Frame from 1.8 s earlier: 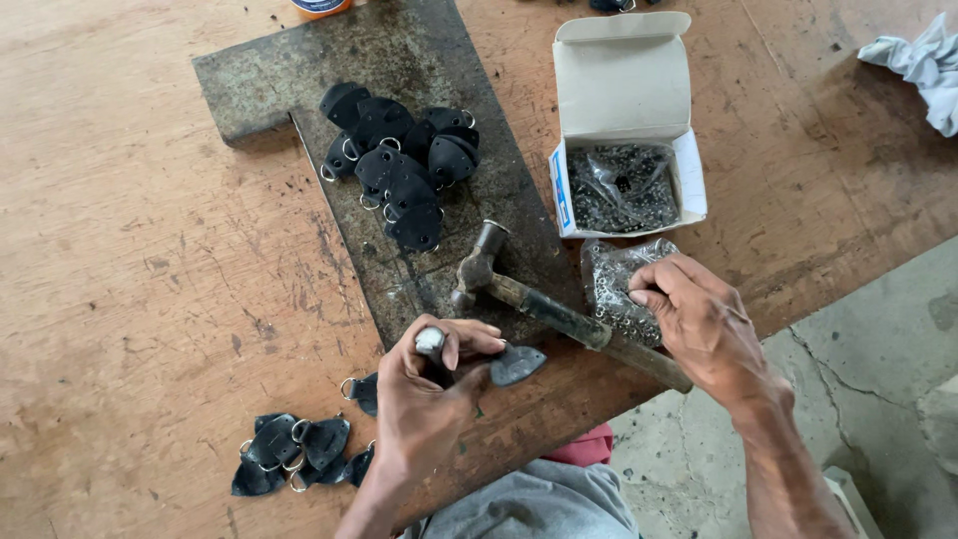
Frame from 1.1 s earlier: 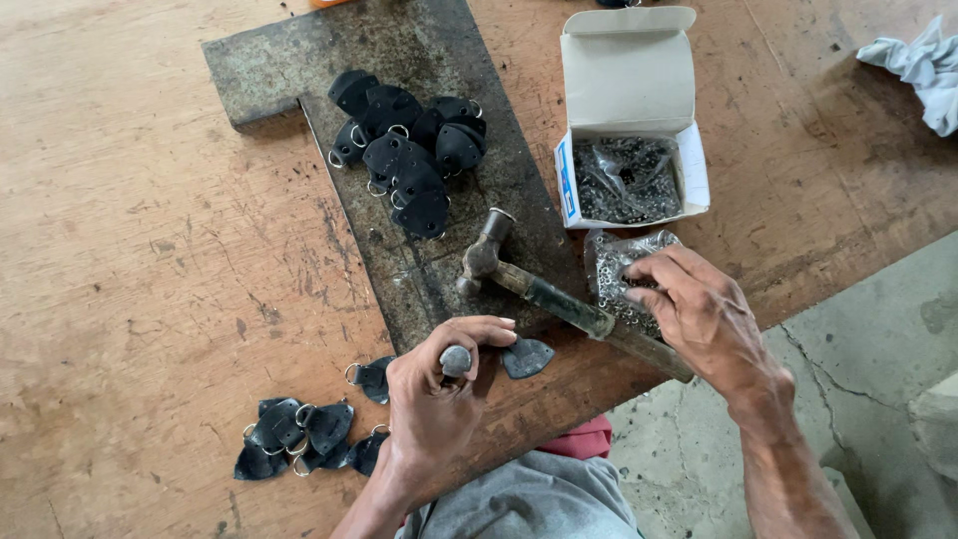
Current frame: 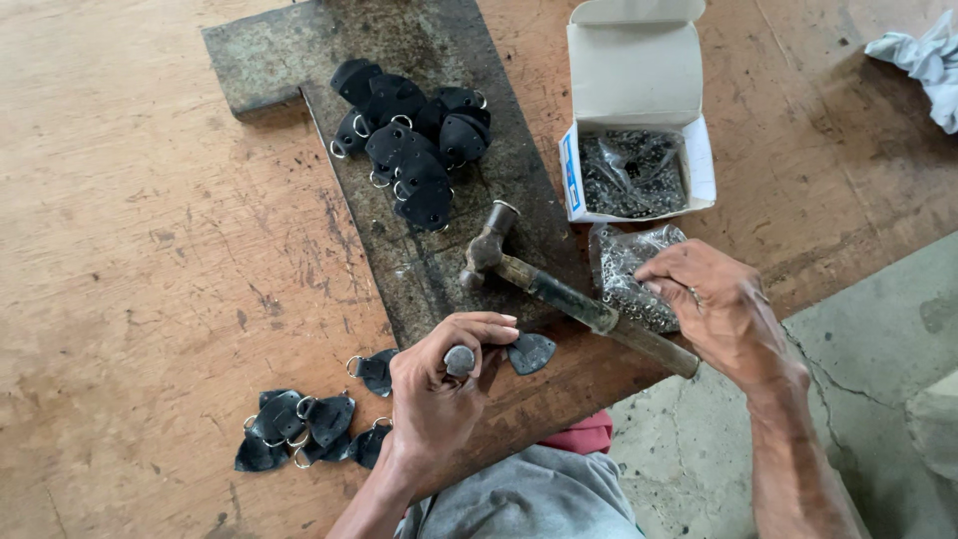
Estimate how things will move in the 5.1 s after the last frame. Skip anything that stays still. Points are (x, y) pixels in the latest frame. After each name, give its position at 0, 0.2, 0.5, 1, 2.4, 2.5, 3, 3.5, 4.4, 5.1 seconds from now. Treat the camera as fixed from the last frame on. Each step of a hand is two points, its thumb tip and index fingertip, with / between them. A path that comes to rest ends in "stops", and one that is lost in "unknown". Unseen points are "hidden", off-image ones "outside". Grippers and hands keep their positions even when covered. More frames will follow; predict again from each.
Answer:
steel rivet-setting punch: (457, 367) (462, 372) (464, 376) (464, 367) (460, 340) (456, 336) (445, 324) (447, 374) (370, 339) (452, 318)
black leather tab with D-ring: (528, 352) (530, 356) (532, 363) (517, 351) (514, 318) (512, 314) (500, 305) (500, 342) (454, 343) (463, 333)
left hand: (503, 350)/(477, 359) (502, 346)/(478, 362) (506, 352)/(481, 363) (492, 360)/(477, 355) (511, 338)/(488, 337) (508, 336)/(490, 328) (507, 324)/(463, 330) (497, 356)/(471, 358) (386, 346)/(388, 329) (464, 330)/(457, 319)
right hand: (651, 289)/(642, 272) (647, 280)/(636, 280) (544, 356)/(543, 307) (527, 352)/(524, 299) (649, 155)/(648, 157) (650, 152)/(653, 156) (524, 309)/(520, 301) (510, 343)/(528, 322) (467, 329)/(459, 305) (527, 278)/(551, 227)

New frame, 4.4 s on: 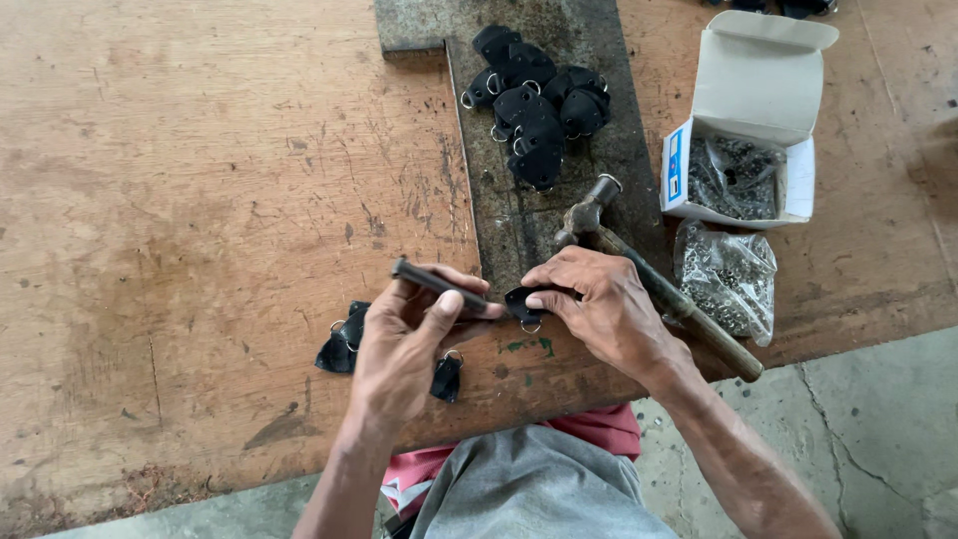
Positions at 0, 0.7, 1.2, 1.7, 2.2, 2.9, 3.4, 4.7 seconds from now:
ball-peen hammer: (647, 274) (643, 272) (684, 319) (892, 437) (683, 282) (661, 268) stops
steel rivet-setting punch: (442, 287) (519, 287) (551, 290) (554, 287) (490, 269) (400, 272) (423, 296) (471, 298)
black leather tab with D-ring: (525, 304) (536, 296) (536, 296) (536, 296) (536, 296) (540, 313) (544, 271) (538, 189)
black leather tab with D-ring: (461, 305) (461, 305) (461, 305) (461, 305) (461, 305) (461, 305) (461, 305) (520, 305)
left hand: (456, 297)/(459, 282) (528, 300)/(524, 288) (535, 313)/(541, 284) (543, 304)/(543, 285) (505, 275)/(502, 267) (437, 307)/(413, 278) (460, 319)/(434, 301) (477, 310)/(478, 271)
right hand: (530, 301)/(526, 277) (590, 270)/(623, 226) (673, 319)/(656, 314) outside/(952, 508) (637, 267)/(635, 215) (559, 319)/(559, 319) (556, 271)/(563, 267) (702, 295)/(696, 279)

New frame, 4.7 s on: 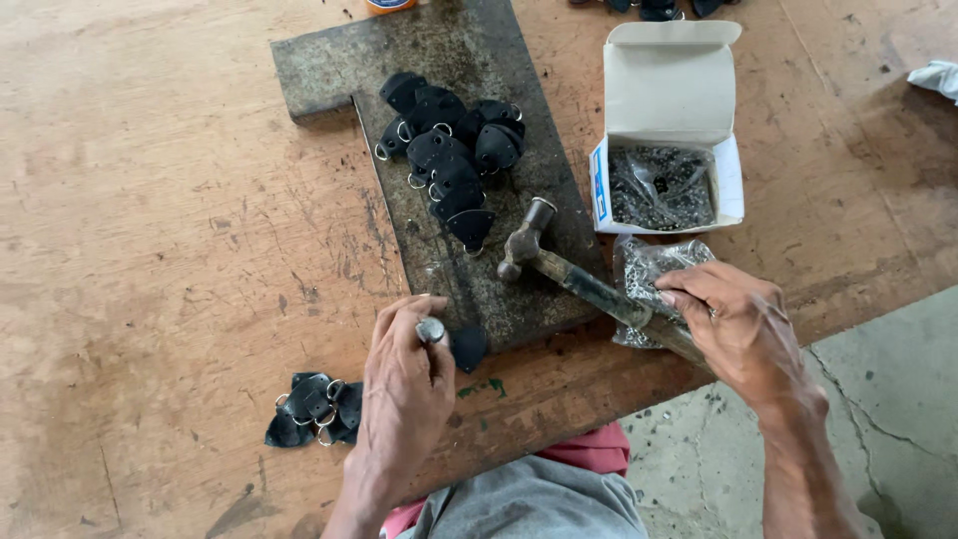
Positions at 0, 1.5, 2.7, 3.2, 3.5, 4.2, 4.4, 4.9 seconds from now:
steel rivet-setting punch: (431, 338) (429, 336) (450, 421) (469, 409) (472, 373) (427, 320) (428, 315) (439, 311)
black leather tab with D-ring: (467, 347) (477, 327) (556, 402) (554, 390) (547, 369) (516, 315) (513, 307) (512, 297)
left hand: (440, 349)/(434, 311) (457, 329)/(458, 337) (526, 400)/(470, 413) (522, 386)/(488, 396) (517, 363)/(488, 368) (494, 330)/(450, 341) (491, 325)/(452, 336) (503, 315)/(466, 327)
right hand: (669, 297)/(660, 281) (657, 294)/(656, 281) (558, 387)/(555, 359) (557, 388)/(554, 353) (573, 372)/(556, 343) (667, 194)/(663, 194) (664, 195)/(663, 188) (659, 195)/(654, 195)

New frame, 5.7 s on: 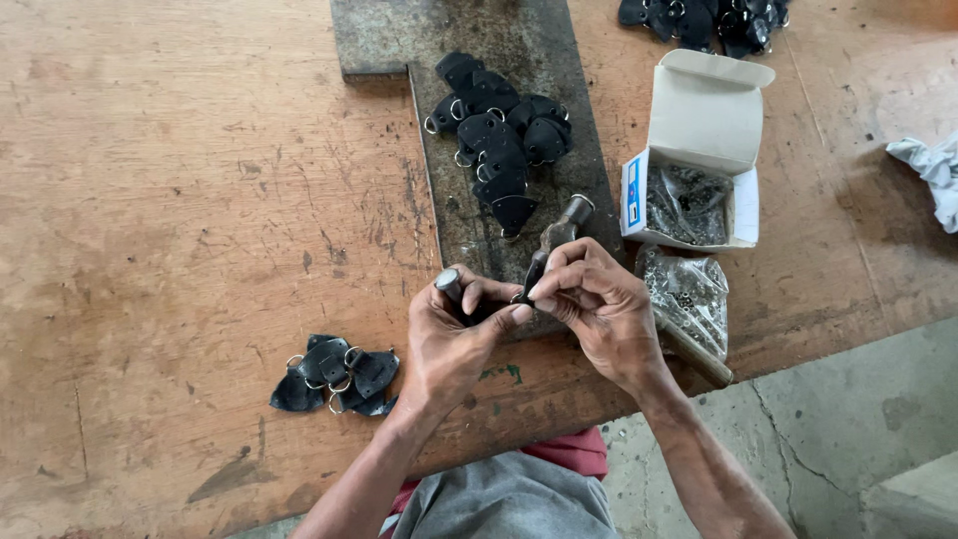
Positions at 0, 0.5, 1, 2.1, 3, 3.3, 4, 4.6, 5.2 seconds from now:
ball-peen hammer: (621, 293) (621, 293) (621, 293) (621, 293) (621, 293) (621, 293) (623, 288) (666, 330) (639, 338)
steel rivet-setting punch: (454, 293) (460, 301) (448, 305) (417, 319) (407, 296) (447, 306) (491, 306) (522, 307) (501, 296)
black leather tab with D-ring: (534, 279) (539, 297) (518, 300) (498, 315) stops
left hand: (522, 309)/(477, 313) (524, 323)/(484, 317) (499, 320)/(466, 315) (437, 356)/(426, 304) (436, 318)/(432, 291) (473, 324)/(472, 306) (497, 324)/(493, 306) (513, 326)/(511, 298) (501, 309)/(500, 292)
right hand: (538, 303)/(537, 296) (530, 313)/(545, 281) (524, 311)/(516, 285) (512, 346)/(505, 324) (522, 332)/(509, 289) (504, 344)/(494, 278) (582, 293)/(614, 252) (677, 346)/(648, 340) (640, 355)/(623, 312)

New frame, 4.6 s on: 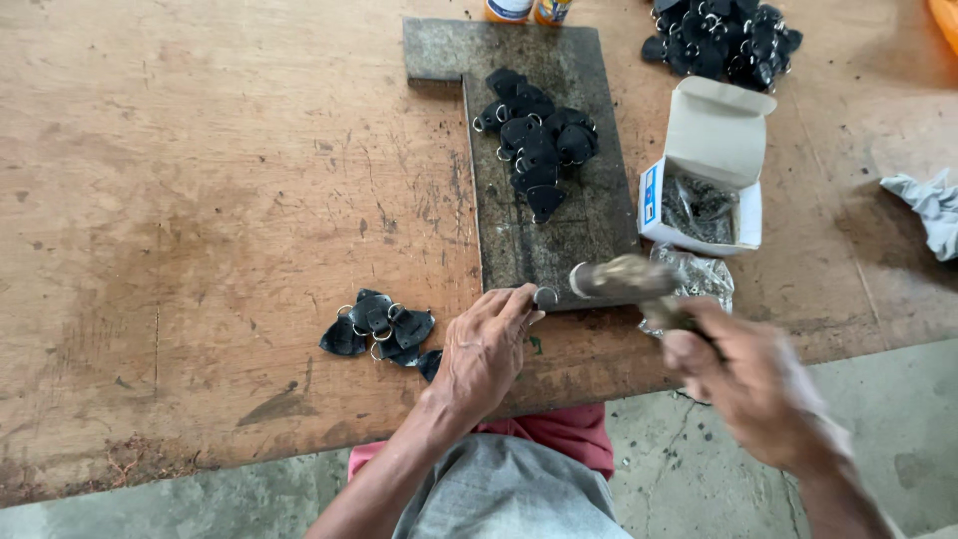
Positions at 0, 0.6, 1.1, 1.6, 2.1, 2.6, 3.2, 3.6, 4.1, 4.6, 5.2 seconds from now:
ball-peen hammer: (677, 314) (651, 325) (639, 300) stops
steel rivet-setting punch: (543, 298) (524, 287) (483, 286) (354, 303) (439, 359) (431, 347) (364, 320) (327, 314) (282, 324) (368, 323) (475, 312)
black leather tab with D-ring: (523, 308) (523, 308) (523, 308) (513, 314) (515, 373) (520, 383) (538, 238) stops
black leather tab with D-ring: hidden hidden hidden hidden hidden hidden hidden hidden hidden (405, 295) (540, 332)
black leather tab with D-ring: (431, 364) (431, 364) (431, 364) (431, 364) (444, 349) (446, 321) (388, 313) (432, 273) stops
black leather tab with D-ring: (343, 338) (343, 338) (343, 338) (343, 338) (343, 338) (343, 338) (305, 330) hidden hidden hidden (347, 332)
left hand: (533, 315)/(534, 288) (524, 299)/(524, 283) (490, 292)/(493, 282) (389, 334)/(361, 305) (439, 389)/(429, 356) (417, 375)/(430, 332) (386, 344)/(364, 314) (377, 317)/(353, 307) (315, 313)/(296, 327) (416, 304)/(395, 322) (531, 345)/(498, 327)
right hand: (686, 341)/(658, 337) (650, 351)/(635, 313) (595, 303)/(602, 251) (514, 327)/(513, 298) (527, 349)/(530, 288) (542, 387)/(518, 368) (489, 334)/(431, 304) (435, 537)/(387, 496) (471, 460)/(422, 424) (498, 472)/(456, 445) (670, 321)/(668, 310)

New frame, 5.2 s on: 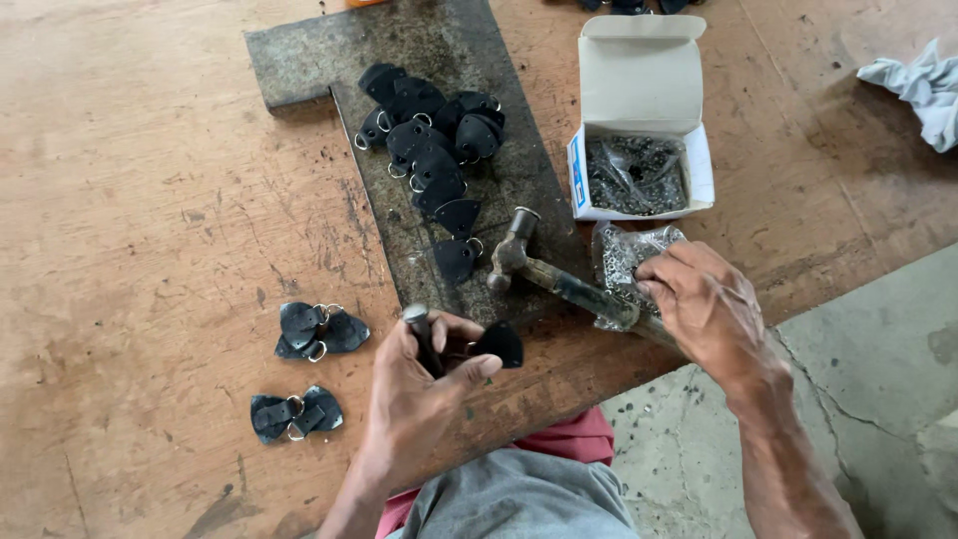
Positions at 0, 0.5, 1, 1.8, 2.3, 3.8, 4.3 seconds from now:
steel rivet-setting punch: (424, 340) (439, 356) (450, 424) (476, 352) (439, 327) (432, 316) (433, 344)
black leather tab with D-ring: (498, 344) (525, 363) (559, 402) (547, 346) (512, 322) (507, 288) (495, 337)
left hand: (492, 360)/(452, 350) (504, 367)/(459, 373) (520, 405)/(469, 418) (519, 360)/(510, 341) (494, 334)/(460, 336) (502, 317)/(466, 321) (485, 346)/(472, 336)
right hand: (646, 285)/(642, 273) (650, 279)/(653, 270) (559, 388)/(563, 371) (548, 367)/(546, 343) (635, 195)/(628, 185) (515, 305)/(517, 297) (519, 351)/(517, 318)

